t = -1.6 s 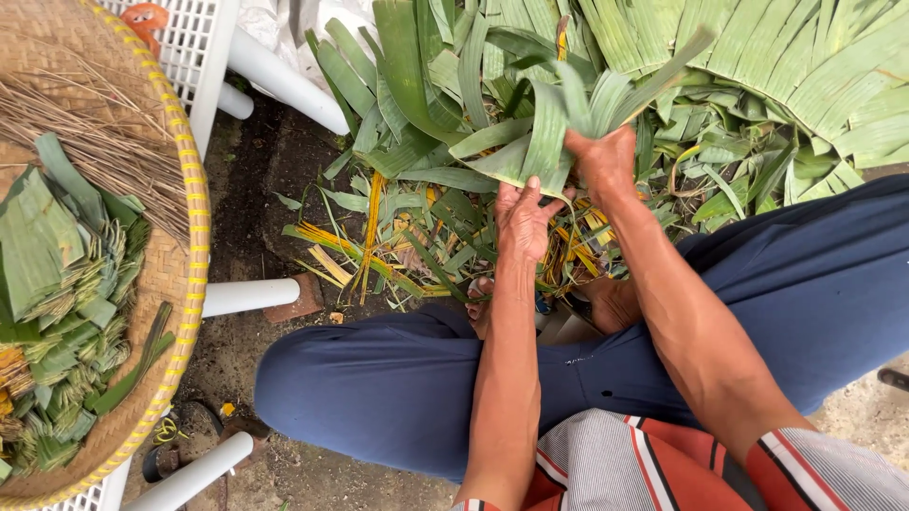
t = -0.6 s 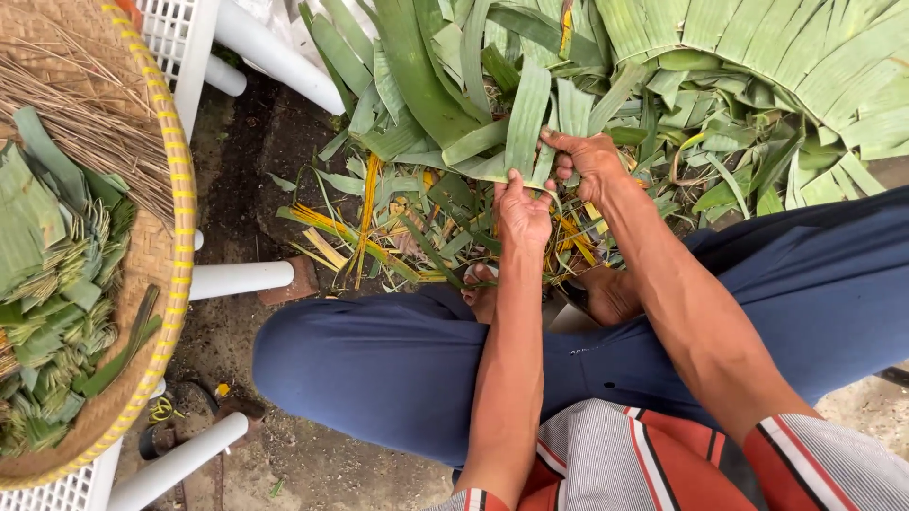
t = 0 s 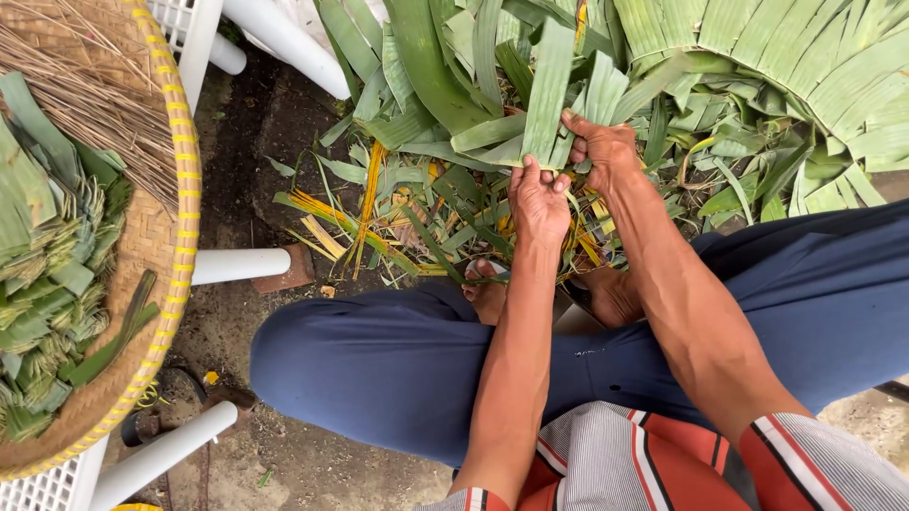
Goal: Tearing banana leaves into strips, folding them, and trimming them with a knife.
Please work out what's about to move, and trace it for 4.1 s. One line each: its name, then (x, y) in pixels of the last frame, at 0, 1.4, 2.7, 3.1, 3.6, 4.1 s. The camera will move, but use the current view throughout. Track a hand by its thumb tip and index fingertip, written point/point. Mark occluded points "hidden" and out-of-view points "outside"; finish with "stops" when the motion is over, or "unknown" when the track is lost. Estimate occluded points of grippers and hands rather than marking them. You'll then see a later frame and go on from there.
bundle of banana leaf strips: (604, 97) (576, 130) (625, 120) (608, 108) (611, 102) (613, 98)
left hand: (526, 153)/(531, 156) (514, 156)/(512, 153) (515, 153)/(526, 155) (532, 155)/(535, 153) (544, 149)/(544, 149) (546, 149)/(547, 151)
right hand: (562, 114)/(572, 128) (545, 161)/(557, 165) (588, 126)/(585, 144) (556, 145)/(565, 144) (564, 141)/(570, 142) (561, 139)/(571, 146)

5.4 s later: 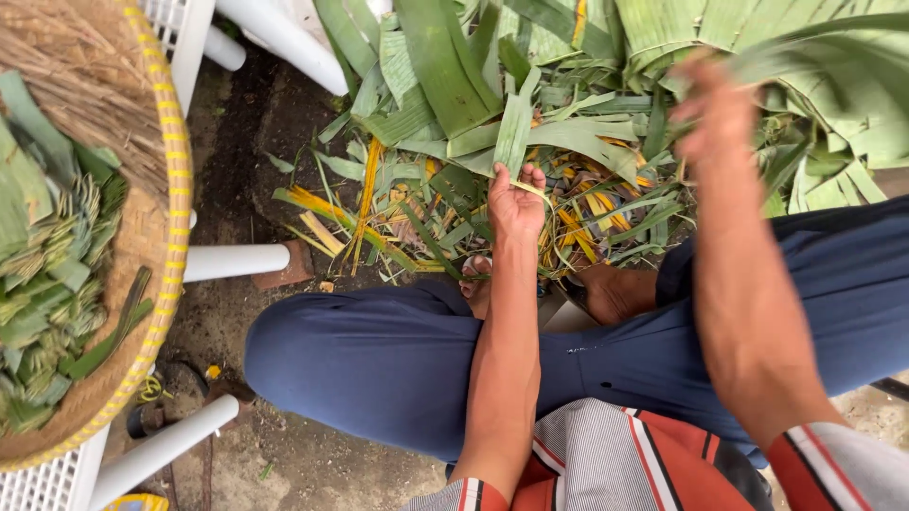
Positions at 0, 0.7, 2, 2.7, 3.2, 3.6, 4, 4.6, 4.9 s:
bundle of banana leaf strips: (795, 57) (640, 86) (714, 63) (589, 100) (488, 135) (417, 105) (440, 146) (395, 155) (362, 136)
broad banana leaf piece: (523, 139) (530, 133) (560, 144) (522, 108) (532, 113) stops
left hand: (496, 164)/(505, 162) (534, 153)/(538, 168) (534, 177)/(545, 179) (515, 142)/(524, 156) (517, 132)/(538, 148) (454, 124)/(478, 104) (436, 141)/(441, 120) (387, 145)/(391, 130) (372, 127)/(376, 110)
right hand: (704, 62)/(697, 58) (611, 99)/(624, 113) (687, 67)/(689, 75) (557, 151)/(554, 145) (494, 205)/(475, 195) (496, 175)/(482, 168) (560, 132)/(544, 161) (542, 208)/(546, 198) (546, 208)/(550, 193)

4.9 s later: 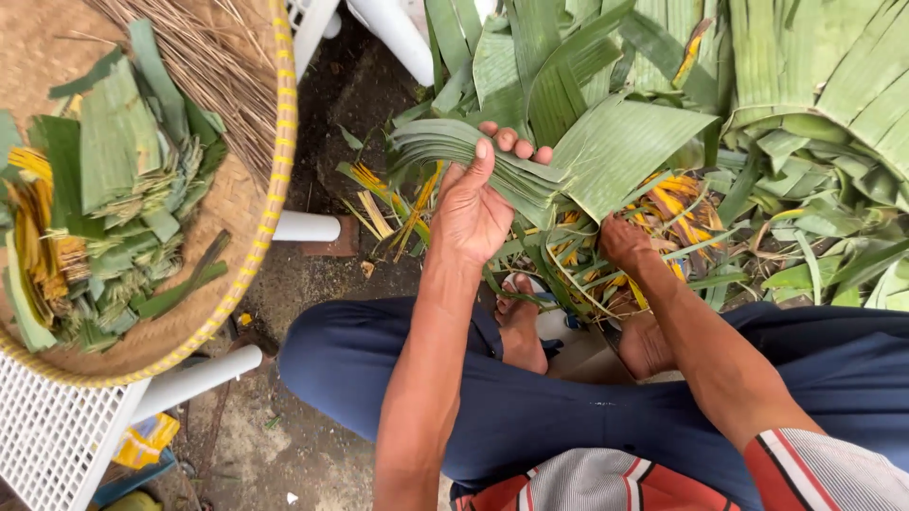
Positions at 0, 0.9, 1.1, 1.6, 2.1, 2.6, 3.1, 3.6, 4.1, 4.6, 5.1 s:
bundle of banana leaf strips: (466, 150) (453, 173) (455, 159) (519, 103) (573, 126) (576, 125) (562, 125) (572, 135) (586, 137) (572, 138) (583, 140)
black-handled knife: hidden hidden hidden (835, 72) (701, 123) (709, 128) (699, 132) (717, 133) (717, 128) (699, 129) (731, 119)
left hand: (479, 144)/(487, 126) (465, 167)/(471, 150) (465, 148)/(469, 132) (534, 99)/(542, 82) (593, 119)/(602, 99) (597, 122)/(608, 95) (580, 117)/(586, 89) (581, 126)/(594, 97) (603, 134)/(614, 105) (599, 130)/(603, 111) (632, 150)/(617, 103)
right hand: (603, 234)/(610, 218) (591, 233)/(605, 221) (622, 232)/(628, 224) (788, 121)/(772, 133) (687, 155)/(660, 186) (667, 176)/(663, 182) (651, 196)/(653, 186) (657, 187)/(656, 175) (655, 188)/(673, 168) (662, 182)/(661, 160) (658, 189)/(671, 153)

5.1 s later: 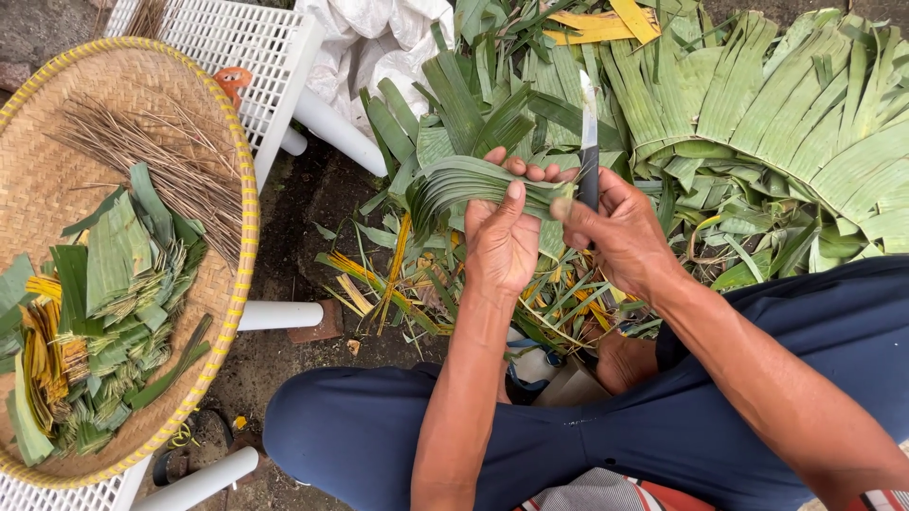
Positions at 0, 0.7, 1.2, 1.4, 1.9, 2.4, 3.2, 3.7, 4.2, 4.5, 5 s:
black-handled knife: (589, 148) (613, 148) (586, 161) (620, 176) (614, 202) (597, 198) (599, 178) (594, 212) (625, 208) (567, 191) (602, 207)
right hand: (550, 210)/(557, 181) (565, 206)/(579, 185) (602, 182)/(564, 189) (630, 195)/(601, 174) (609, 218)/(579, 206) (596, 211)/(572, 203) (564, 215)/(589, 192) (607, 218)/(577, 217) (613, 214)/(583, 207) (600, 210)/(572, 216) (614, 219)/(591, 223)

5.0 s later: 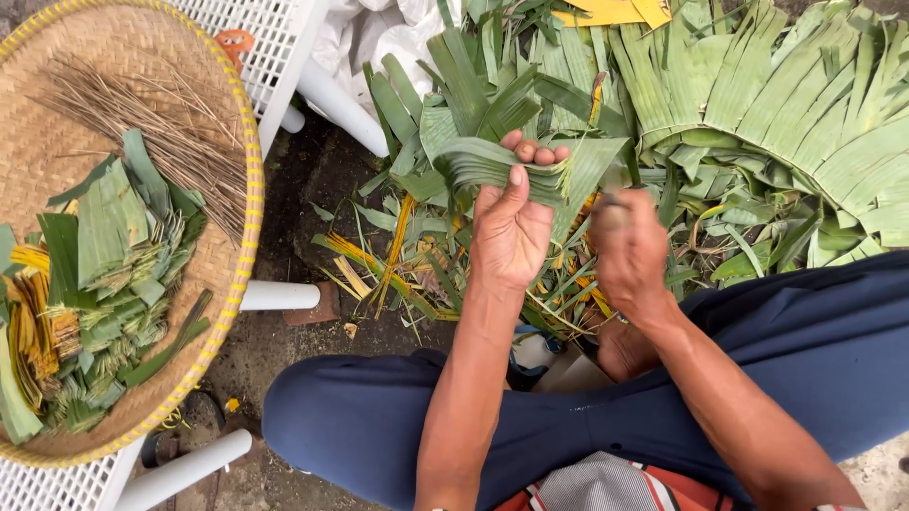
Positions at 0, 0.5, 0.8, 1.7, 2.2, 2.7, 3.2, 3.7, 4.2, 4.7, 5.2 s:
bundle of banana leaf strips: (497, 166) (468, 150) (481, 153) (487, 164) (501, 166) (480, 180) (478, 191) (507, 175) (507, 171) (494, 160) (504, 140)
black-handled knife: (612, 196) (609, 154) (609, 159) (602, 187) (606, 207) (592, 234) (585, 237) (627, 211) (602, 236) (591, 224) (534, 160)
left hand: (519, 171)/(513, 134) (554, 183)/(537, 137) (556, 187)/(544, 137) (517, 178)/(521, 139) (530, 189)/(533, 149) (520, 190)/(516, 169) (528, 190)/(522, 180) (544, 198)/(543, 190) (526, 185)/(526, 176) (506, 188)/(511, 181) (534, 219)/(537, 208)
right hand: (625, 208)/(600, 212) (607, 162)/(582, 202) (583, 189)/(586, 212) (575, 213)/(581, 231) (582, 229)/(579, 245) (551, 253)/(578, 208) (563, 243)/(571, 225) (577, 232)/(589, 240) (567, 250)/(580, 265) (560, 241)/(561, 253) (509, 199)/(549, 165)

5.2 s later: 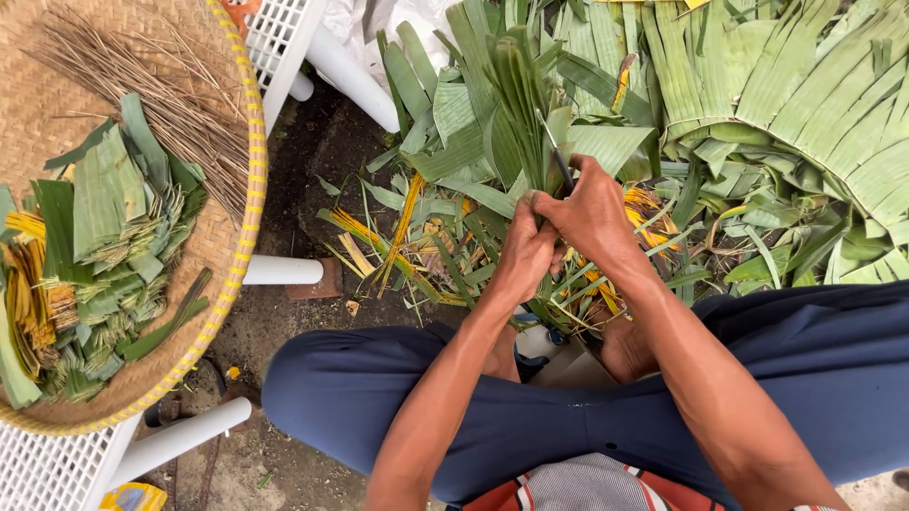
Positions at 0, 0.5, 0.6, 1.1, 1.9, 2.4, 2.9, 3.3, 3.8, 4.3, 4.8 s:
bundle of banana leaf strips: (528, 135) (528, 136) (529, 138) (531, 137) (503, 147) (552, 174) (556, 183) (559, 179) (563, 175) (557, 174) (555, 176)
black-handled knife: (558, 158) (551, 155) (552, 157) (545, 161) (565, 196) (572, 218) (567, 218) (567, 213) stops
left hand: (553, 218)/(557, 207) (547, 221)/(548, 209) (549, 224)/(548, 208) (548, 229)/(544, 210) (497, 195)/(510, 197) (537, 217)/(548, 214) (540, 219)/(549, 214) (535, 212)/(551, 217) stops
right hand: (530, 197)/(574, 164) (534, 198)/(578, 159) (531, 198)/(579, 158) (533, 196)/(578, 152) (580, 208)/(565, 210) (584, 206)/(547, 198) (582, 212)/(555, 194) (580, 206)/(556, 188) (582, 209)/(554, 186) (579, 206)/(552, 184) (572, 207)/(548, 185)

